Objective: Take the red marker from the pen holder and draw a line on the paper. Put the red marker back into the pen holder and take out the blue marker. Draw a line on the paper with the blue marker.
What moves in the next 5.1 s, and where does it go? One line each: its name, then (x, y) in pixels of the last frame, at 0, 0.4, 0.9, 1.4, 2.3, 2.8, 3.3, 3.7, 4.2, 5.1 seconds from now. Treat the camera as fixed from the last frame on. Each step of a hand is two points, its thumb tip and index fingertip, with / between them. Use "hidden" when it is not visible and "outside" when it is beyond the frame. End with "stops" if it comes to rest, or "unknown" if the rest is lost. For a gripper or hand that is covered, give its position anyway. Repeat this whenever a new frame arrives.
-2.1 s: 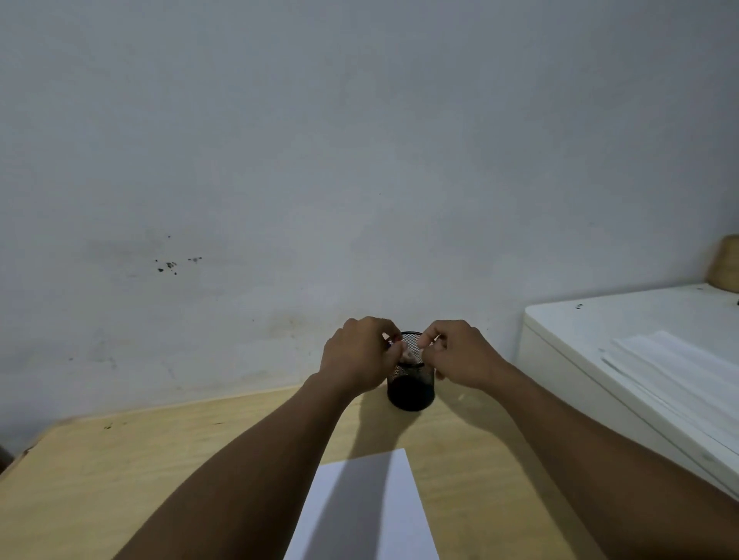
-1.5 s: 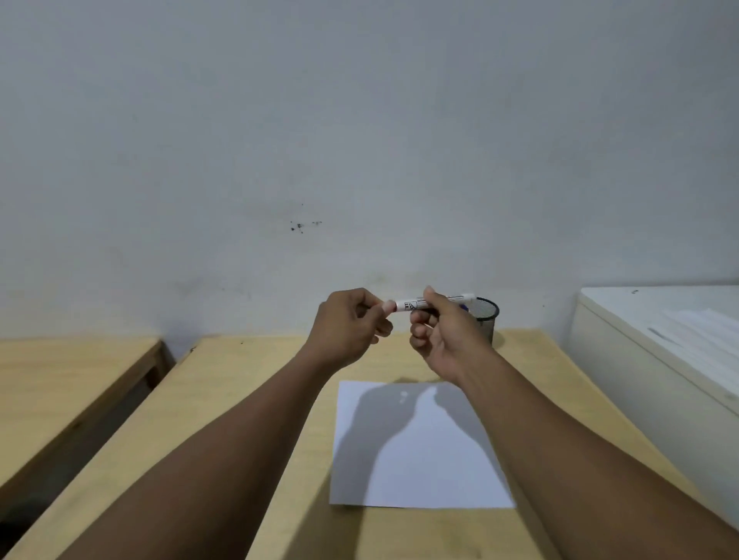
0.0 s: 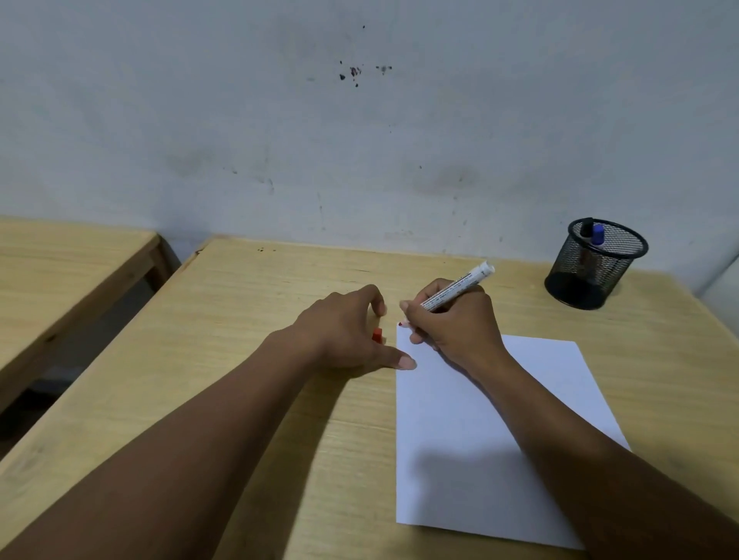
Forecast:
white marker with red tip: (450, 292) (446, 293) (478, 272) (535, 259) (602, 222) (598, 240) (594, 255) stops
white marker with blue tip: (592, 256) (592, 256) (592, 256) (592, 256) (592, 256) hidden hidden hidden (596, 212) (468, 284)
red marker cap: (378, 336) (378, 335) (408, 297) (443, 253) (566, 203) (581, 219) (592, 231) stops
blue marker cap: (598, 234) (598, 234) (598, 234) (598, 234) (598, 234) (595, 229) (593, 224) (586, 208) (573, 181) (366, 326)
left hand: (417, 364)/(382, 316) (415, 363)/(383, 317) (382, 329)/(377, 332) (440, 245)/(446, 256) (564, 188)/(556, 205) (638, 230)/(617, 217) (589, 232)/(598, 230) (604, 214)/(601, 216) (566, 160)/(547, 177) (372, 336)/(374, 333)
right hand: (403, 302)/(416, 310) (401, 305)/(413, 313) (441, 254)/(437, 280) (504, 249)/(490, 261) (662, 200)/(629, 250) (653, 257)/(651, 272) (630, 268)/(627, 275) (621, 247)/(623, 261) (593, 187)/(559, 215) (427, 293)/(432, 300)

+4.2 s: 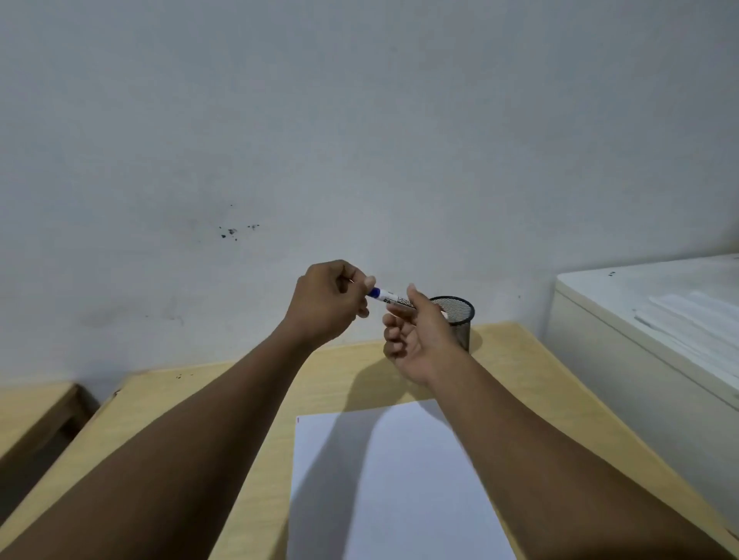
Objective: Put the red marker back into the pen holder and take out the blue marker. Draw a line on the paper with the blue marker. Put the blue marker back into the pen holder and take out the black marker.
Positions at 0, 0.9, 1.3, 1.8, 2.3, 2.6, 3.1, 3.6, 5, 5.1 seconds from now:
white marker with blue tip: (406, 304) (344, 372) (333, 384) (330, 389) (365, 345) (389, 336) (422, 326) (433, 295) (435, 325) (435, 325)
blue marker cap: (373, 292) (263, 430) (264, 431) (265, 432) hidden hidden hidden (396, 291) (426, 309) (426, 309)
black marker cap: (417, 308) (417, 308) (417, 308) (417, 308) (417, 308) (417, 308) (417, 308) hidden (279, 338) (275, 355)
left hand: (369, 278)/(364, 289) (271, 438)/(274, 434) (302, 439)/(280, 414) (304, 441)/(280, 415) (274, 400)/(271, 405) (321, 336)/(319, 339) (380, 331)/(375, 337) (410, 288)/(398, 295) (274, 333)/(277, 343) (266, 347)/(268, 362)
right hand: (402, 287)/(387, 310) (311, 388)/(316, 393) (300, 400)/(310, 407) (297, 406)/(307, 412) (332, 344)/(334, 348) (369, 334)/(359, 339) (396, 322)/(389, 331) (449, 280)/(440, 317) (317, 317)/(311, 335) (316, 327)/(307, 346)

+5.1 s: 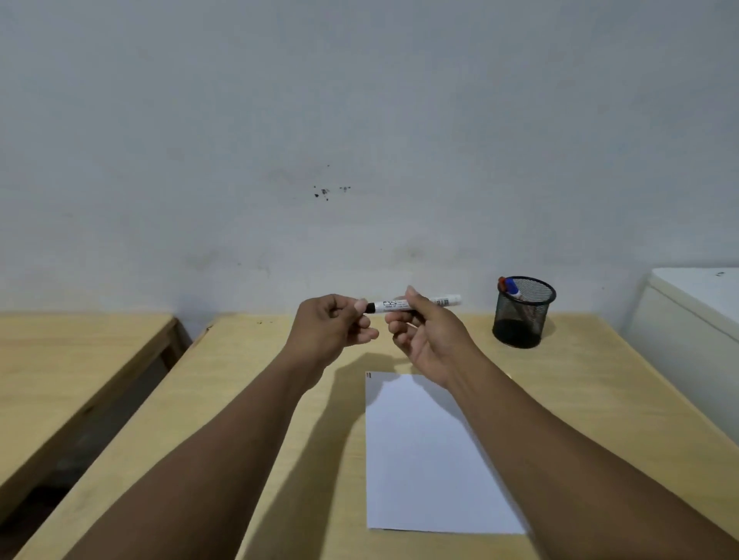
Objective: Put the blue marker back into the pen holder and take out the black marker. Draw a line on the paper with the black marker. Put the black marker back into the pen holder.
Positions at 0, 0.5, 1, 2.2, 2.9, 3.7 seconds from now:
white marker with black tip: (416, 304) (419, 340) (410, 348) (450, 314) (503, 295) (513, 270)
black marker cap: (368, 308) (343, 373) (348, 376) (376, 317) (447, 298) hidden
left hand: (358, 301)/(359, 314) (346, 378)/(349, 377) (372, 381)/(358, 364) (380, 319)/(376, 319) (448, 298)/(443, 300) (484, 258)/(477, 260)
right hand: (406, 289)/(397, 304) (390, 343)/(394, 348) (384, 354)/(389, 361) (430, 307)/(423, 313) (476, 287)/(468, 298) (523, 277)/(522, 293)

